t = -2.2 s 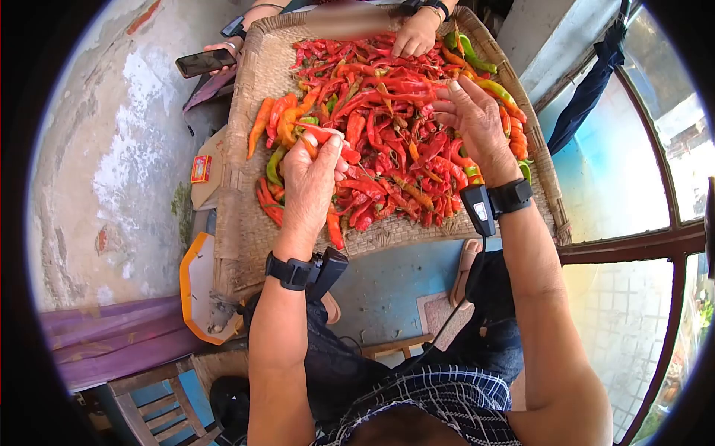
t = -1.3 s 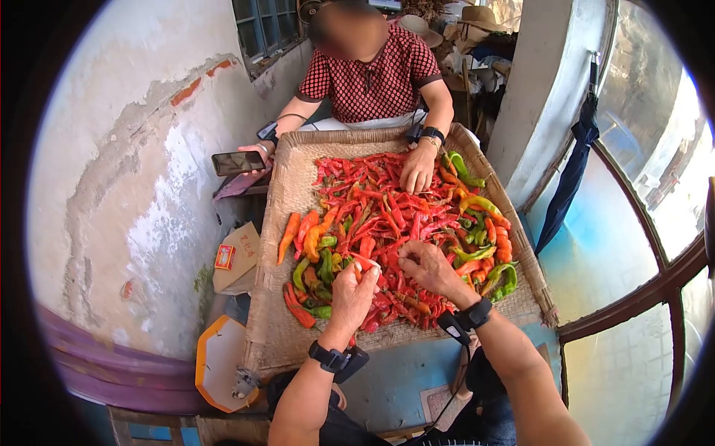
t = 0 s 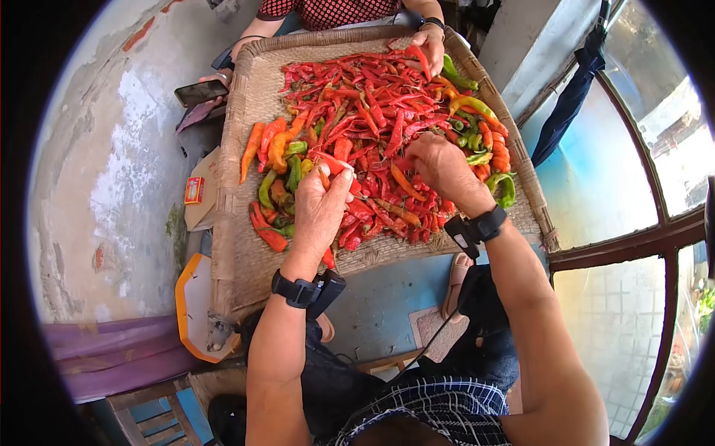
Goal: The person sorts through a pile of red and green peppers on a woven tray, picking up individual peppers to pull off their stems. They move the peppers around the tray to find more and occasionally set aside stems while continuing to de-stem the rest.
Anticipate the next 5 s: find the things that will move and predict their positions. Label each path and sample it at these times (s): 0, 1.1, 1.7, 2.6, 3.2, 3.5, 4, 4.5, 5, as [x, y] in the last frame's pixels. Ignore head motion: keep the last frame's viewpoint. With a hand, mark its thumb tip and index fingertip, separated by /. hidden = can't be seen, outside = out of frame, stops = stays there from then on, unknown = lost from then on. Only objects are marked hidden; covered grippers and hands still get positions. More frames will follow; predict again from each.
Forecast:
left hand: [347, 169]/[350, 173] [357, 176]/[359, 179] [362, 176]/[362, 178] [347, 169]/[348, 171] [354, 168]/[356, 171] [356, 172]/[358, 174] [353, 171]/[355, 174] [350, 170]/[352, 173] [348, 170]/[348, 171]
right hand: [417, 160]/[412, 157] [431, 177]/[437, 173] [442, 104]/[434, 99] [422, 122]/[420, 108] [426, 197]/[419, 190] [416, 163]/[416, 158] [415, 156]/[419, 152] [414, 128]/[412, 113] [396, 154]/[405, 157]

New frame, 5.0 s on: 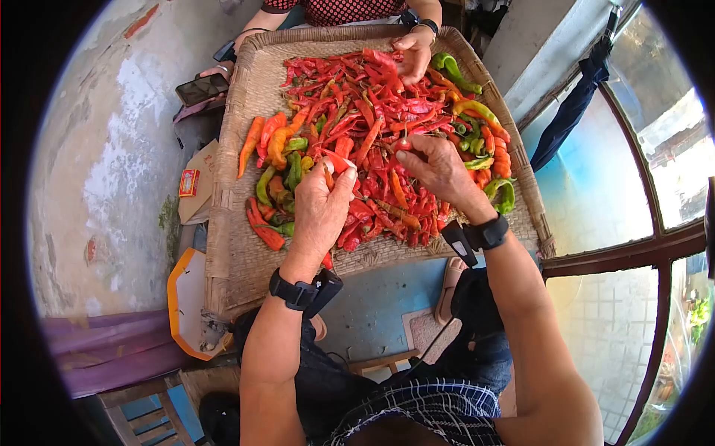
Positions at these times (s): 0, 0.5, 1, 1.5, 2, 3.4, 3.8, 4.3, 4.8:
red and orange pepper bunch: [336, 163] [339, 164] [337, 163] [338, 163] [334, 162] [305, 152] [309, 153] [315, 154] [319, 154]
red chili pepper: hidden hidden [418, 186] [420, 162] [425, 157] hidden hidden hidden hidden
left hand: [350, 170]/[351, 171] [353, 168]/[354, 171] [351, 167]/[353, 170] [353, 169]/[353, 170] [350, 168]/[351, 171] [313, 150]/[318, 154] [320, 149]/[327, 151] [330, 154]/[335, 156] [331, 153]/[336, 157]
right hand: [400, 155]/[408, 159] [419, 140]/[424, 130] [431, 191]/[430, 186] [437, 164]/[438, 168] [436, 156]/[432, 160] [415, 170]/[414, 175] [387, 162]/[386, 152] [423, 180]/[425, 183] [367, 195]/[361, 182]

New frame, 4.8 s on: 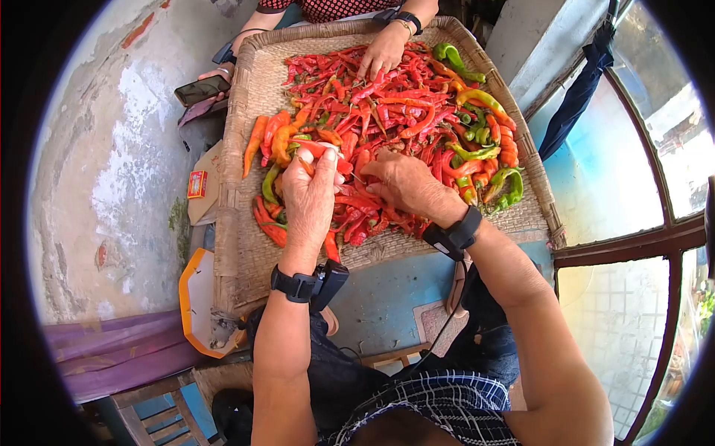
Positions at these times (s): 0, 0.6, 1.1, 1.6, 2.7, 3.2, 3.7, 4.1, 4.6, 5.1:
red and orange pepper bunch: [320, 151] [316, 152] [322, 152] [328, 154] [337, 158] [336, 159] [338, 158] [335, 159] [321, 153] [298, 146]
left hand: [332, 149]/[337, 152] [326, 151]/[332, 155] [336, 151]/[341, 154] [342, 155]/[345, 162] [351, 160]/[352, 168] [352, 162]/[353, 169] [353, 163]/[354, 170] [349, 162]/[351, 169] [333, 155]/[337, 157] [305, 139]/[313, 144]
right hand: [372, 189]/[365, 177] [411, 151]/[409, 149] [408, 173]/[402, 150] [435, 125]/[436, 114] [430, 160]/[431, 158] [419, 164]/[419, 166] [412, 181]/[409, 171] [428, 118]/[439, 99] [399, 171]/[400, 165] [366, 181]/[351, 167]

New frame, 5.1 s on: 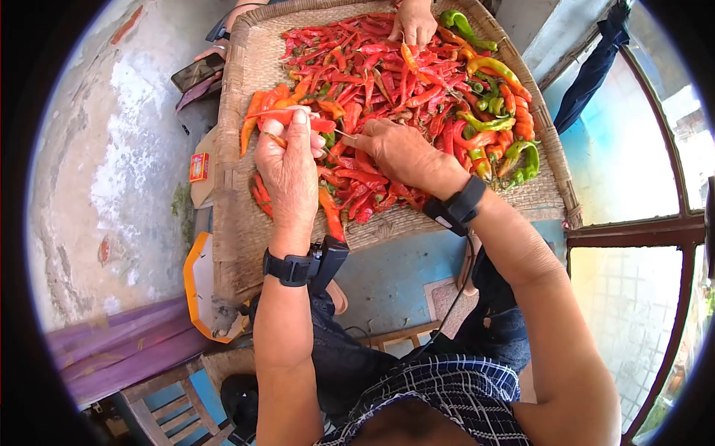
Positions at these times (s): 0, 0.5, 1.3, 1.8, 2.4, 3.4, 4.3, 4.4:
red and orange pepper bunch: [293, 118] [278, 118] [292, 116] [333, 116] [328, 172] hidden hidden hidden
thin dark red pepper: hidden hidden hidden hidden hidden [380, 165] [363, 145] [360, 143]
left hand: [300, 111]/[310, 116] [275, 109]/[288, 108] [283, 112]/[298, 108] [349, 117]/[358, 117] [298, 113]/[320, 111] [359, 191]/[358, 175] [352, 151]/[354, 138] [347, 147]/[350, 132]
right hand: [372, 154]/[355, 139] [420, 70]/[425, 61] [399, 138]/[405, 136] [368, 129]/[366, 127] [419, 72]/[419, 66] [397, 182]/[414, 170] [400, 167]/[384, 146] [402, 167]/[387, 146]

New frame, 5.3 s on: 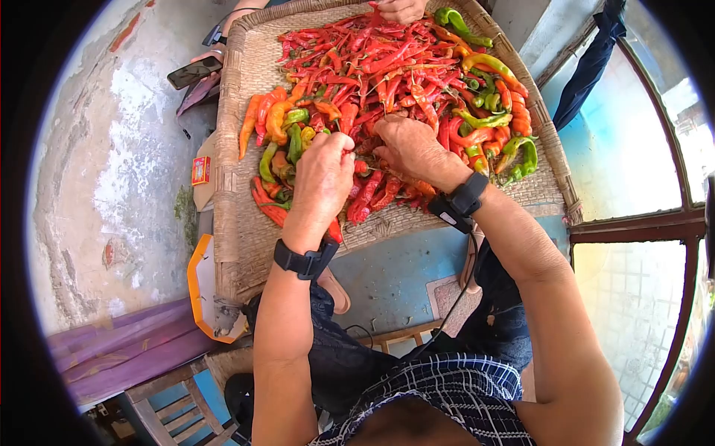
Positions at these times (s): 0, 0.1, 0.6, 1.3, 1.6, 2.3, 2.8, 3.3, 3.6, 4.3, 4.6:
wrinkled red pepper bunch: hidden hidden hidden hidden hidden hidden hidden hidden hidden [373, 172] [342, 129]
curved red pepper: hidden hidden hidden [338, 130] [333, 145] hidden hidden hidden hidden hidden hidden
left hand: [349, 152]/[349, 144] [348, 161]/[351, 147] [348, 172]/[353, 162] [329, 119]/[328, 111] [320, 126]/[321, 124] [355, 163]/[352, 146] [382, 204]/[373, 189] [360, 142]/[355, 140] [375, 166]/[368, 159] [359, 184]/[349, 179] [343, 144]/[335, 150]
right hand: [379, 149]/[386, 139] [384, 149]/[388, 140] [410, 111]/[414, 107] [397, 183]/[401, 170] [426, 66]/[416, 71] [408, 100]/[410, 99] [422, 168]/[423, 160] [418, 66]/[414, 60] [380, 131]/[389, 141] [401, 147]/[404, 144] [409, 85]/[408, 82]

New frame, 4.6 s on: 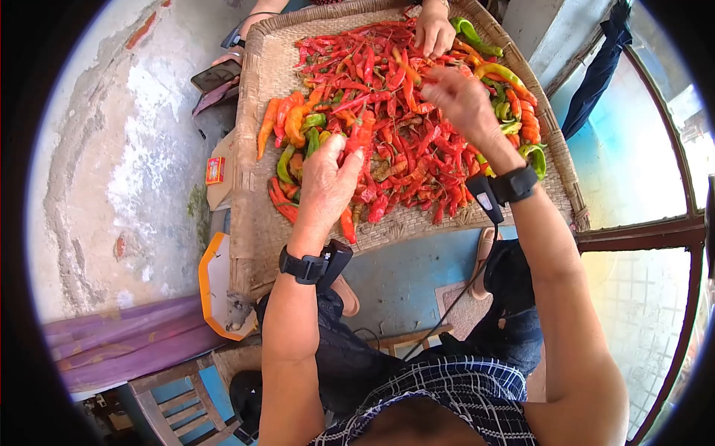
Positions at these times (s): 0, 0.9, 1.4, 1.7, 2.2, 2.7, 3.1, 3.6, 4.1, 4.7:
wrinkled red pepper bunch: [360, 134] [334, 121] [318, 117] [319, 118] [317, 119] [315, 119] [313, 118] [311, 118] [303, 116] [322, 121]
long orange-red pepper: hidden hidden [348, 186] [348, 186] [348, 186] [348, 186] [348, 186] [345, 176] [420, 64] hidden
left hand: [360, 148]/[352, 153] [337, 132]/[339, 135] [323, 132]/[327, 137] [323, 132]/[326, 139] [321, 134]/[324, 140] [321, 133]/[324, 141] [319, 131]/[322, 138] [315, 130]/[319, 138] [309, 127]/[313, 131] [327, 134]/[327, 139]
right hand: [423, 93]/[422, 90] [423, 85]/[428, 63] [394, 174]/[382, 167] [390, 173]/[376, 168] [417, 96]/[426, 85] [385, 187]/[382, 178] [415, 103]/[416, 99] [357, 188]/[360, 179] [407, 86]/[408, 85] [385, 157]/[377, 149]

